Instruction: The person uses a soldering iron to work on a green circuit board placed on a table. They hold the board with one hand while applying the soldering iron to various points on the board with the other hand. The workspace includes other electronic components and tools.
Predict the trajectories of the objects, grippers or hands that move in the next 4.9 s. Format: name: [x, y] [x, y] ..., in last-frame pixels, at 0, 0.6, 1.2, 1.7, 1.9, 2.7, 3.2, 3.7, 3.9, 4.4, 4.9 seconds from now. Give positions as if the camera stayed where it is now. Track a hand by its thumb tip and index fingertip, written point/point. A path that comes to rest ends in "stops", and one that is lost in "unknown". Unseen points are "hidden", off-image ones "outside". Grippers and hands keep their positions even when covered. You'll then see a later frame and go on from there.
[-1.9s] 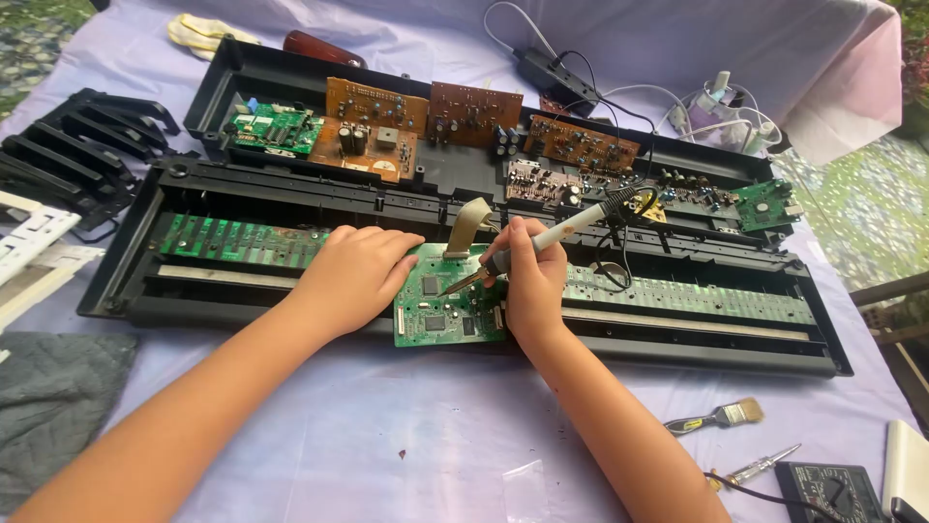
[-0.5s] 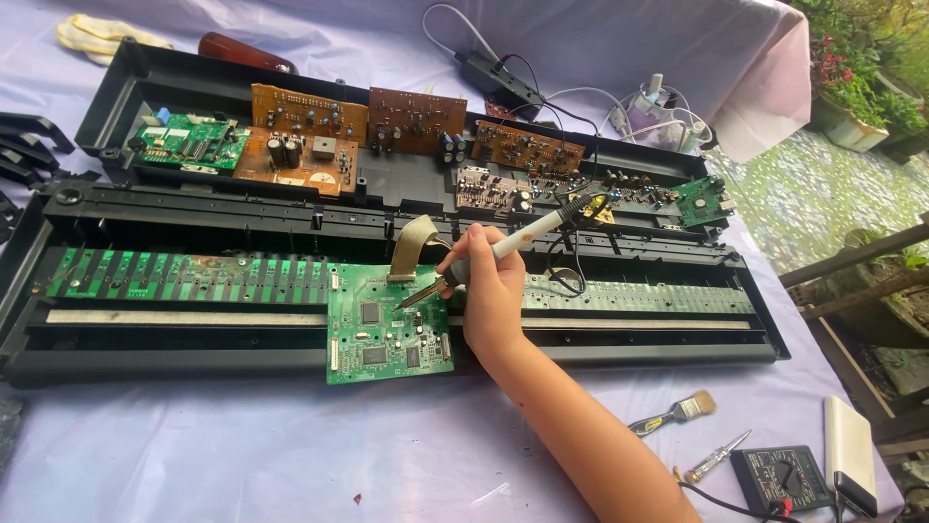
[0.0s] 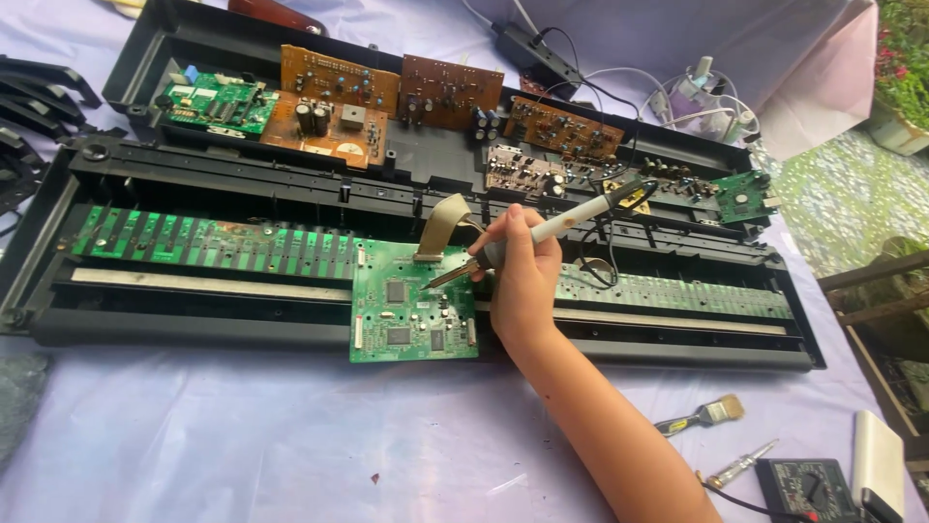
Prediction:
right hand: [522, 208]/[498, 230] [518, 207]/[497, 235] [533, 212]/[507, 227] [507, 228]/[489, 237] [499, 227]/[480, 240] [525, 217]/[503, 230] [537, 210]/[512, 227] [534, 207]/[507, 222] [537, 207]/[510, 221] [543, 208]/[515, 220] [529, 210]/[504, 230]

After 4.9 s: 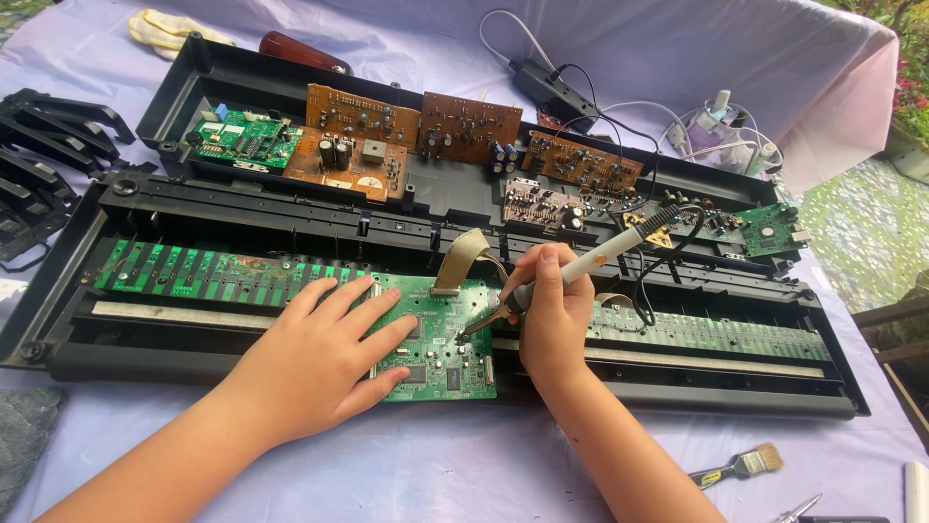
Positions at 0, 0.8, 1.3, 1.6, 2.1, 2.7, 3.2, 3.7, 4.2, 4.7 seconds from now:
white and grey soldering iron: [566, 275] [548, 273] [541, 276] [539, 276] [547, 271] [539, 280] [552, 276] [567, 268] stops
right hand: [548, 250]/[523, 269] [518, 258]/[498, 282] [517, 260]/[495, 283] [521, 259]/[495, 281] [527, 255]/[503, 284] [506, 273]/[491, 304] [525, 259]/[508, 291] [541, 251]/[524, 281] [540, 250]/[520, 277] [544, 250]/[518, 275]

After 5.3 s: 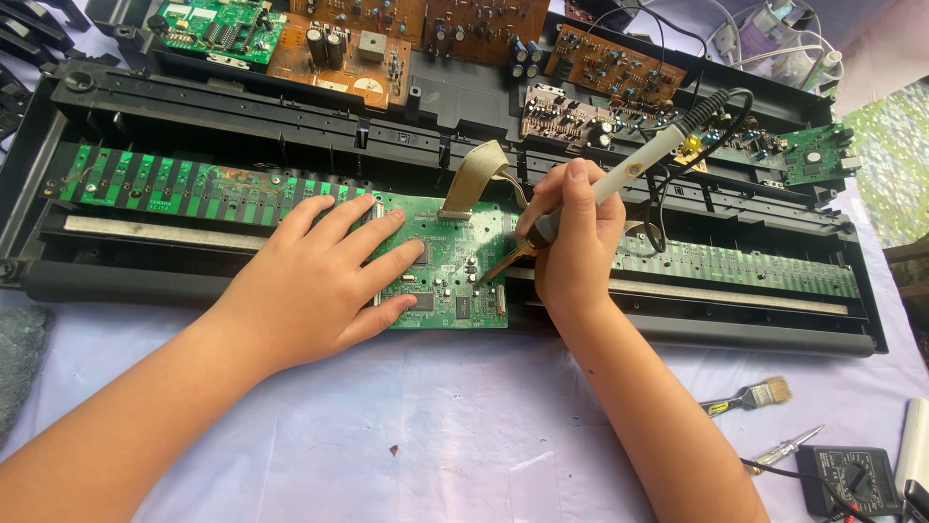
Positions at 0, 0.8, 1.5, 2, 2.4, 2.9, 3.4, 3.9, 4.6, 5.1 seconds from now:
white and grey soldering iron: [604, 187] [604, 184] [604, 186] [617, 210] [624, 242] [620, 272] [627, 256] [621, 235] [626, 223] [622, 225]
right hand: [576, 169]/[545, 196] [581, 162]/[546, 189] [586, 160]/[550, 189] [581, 193]/[548, 217] [589, 230]/[548, 229] [570, 265]/[533, 244] [586, 244]/[551, 232] [594, 215]/[557, 216] [602, 204]/[560, 209] [593, 206]/[553, 212]

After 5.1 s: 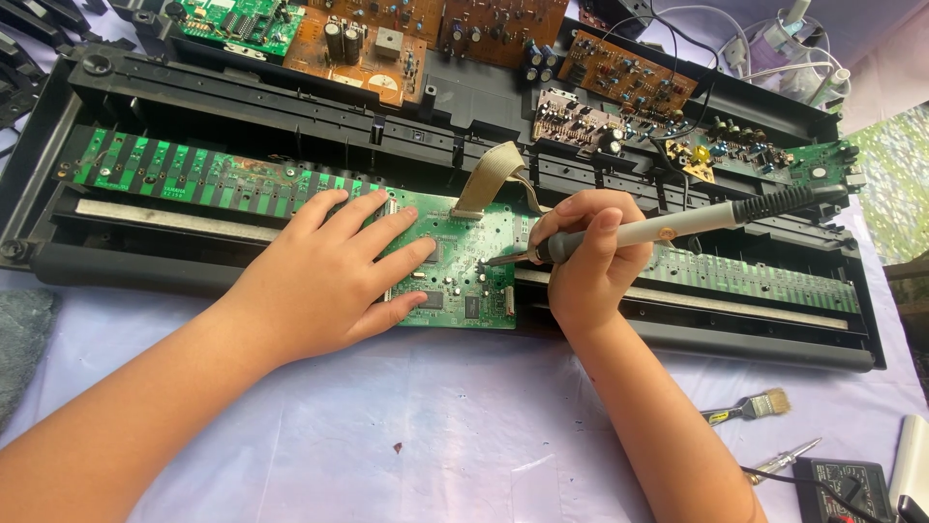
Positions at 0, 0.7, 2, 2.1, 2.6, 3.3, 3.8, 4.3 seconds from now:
white and grey soldering iron: [639, 232] [643, 226] [637, 228] [637, 228] [640, 228] [643, 222] [647, 214] [635, 203]
right hand: [611, 212]/[569, 216] [619, 202]/[578, 223] [609, 210]/[570, 225] [608, 209]/[568, 225] [611, 206]/[569, 223] [618, 199]/[575, 217] [621, 190]/[580, 206] [611, 180]/[572, 197]

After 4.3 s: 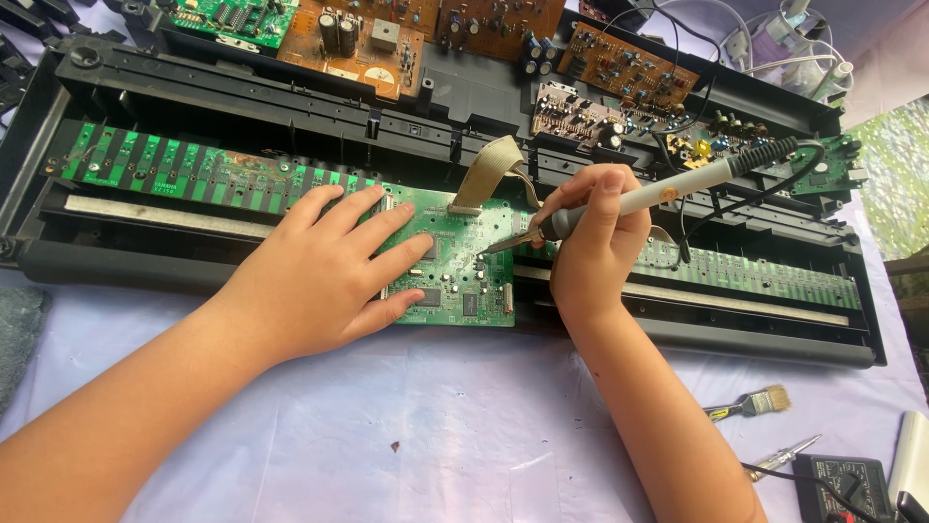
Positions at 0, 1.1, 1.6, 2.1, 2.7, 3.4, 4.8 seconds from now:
white and grey soldering iron: [636, 199] [614, 281] [604, 300] [629, 271] [622, 202] [625, 192] [599, 192]
right hand: [612, 176]/[572, 193] [551, 253]/[527, 241] [535, 265]/[519, 253] [569, 239]/[544, 242] [574, 191]/[547, 226] [595, 172]/[568, 206] [564, 180]/[538, 221]

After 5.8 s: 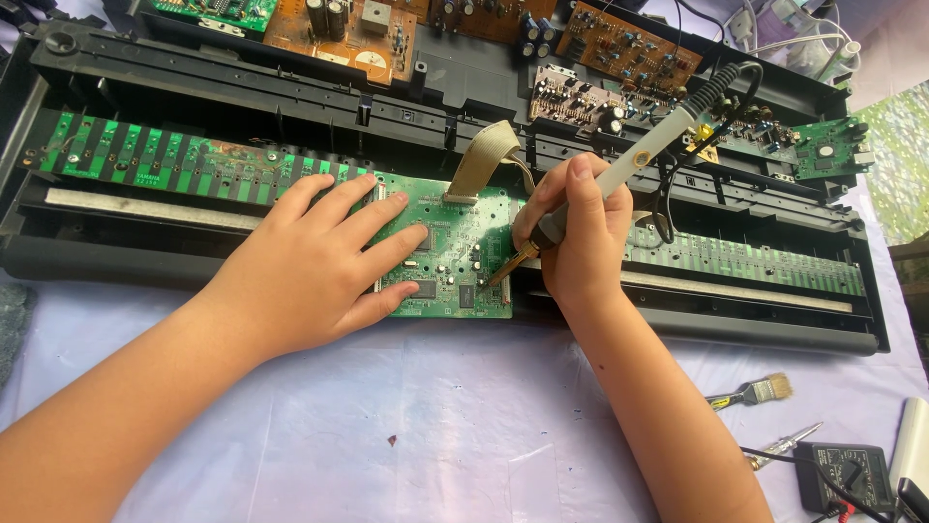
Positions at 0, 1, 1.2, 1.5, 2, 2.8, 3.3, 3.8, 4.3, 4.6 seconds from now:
white and grey soldering iron: [610, 179] [598, 187] [604, 186] [613, 179] [617, 200] [622, 198] [606, 201] stops
left hand: [413, 289]/[416, 232] [414, 288]/[416, 235] [414, 288]/[416, 234] [414, 289]/[416, 234] [413, 288]/[415, 234] [417, 289]/[418, 231] outside [463, 468]/[473, 468] [484, 406]/[510, 373] [478, 415]/[509, 363]
right hand: [576, 161]/[547, 202] [559, 172]/[536, 214] [573, 164]/[542, 200] [579, 160]/[549, 199] [563, 166]/[538, 183] [580, 162]/[553, 182] stops

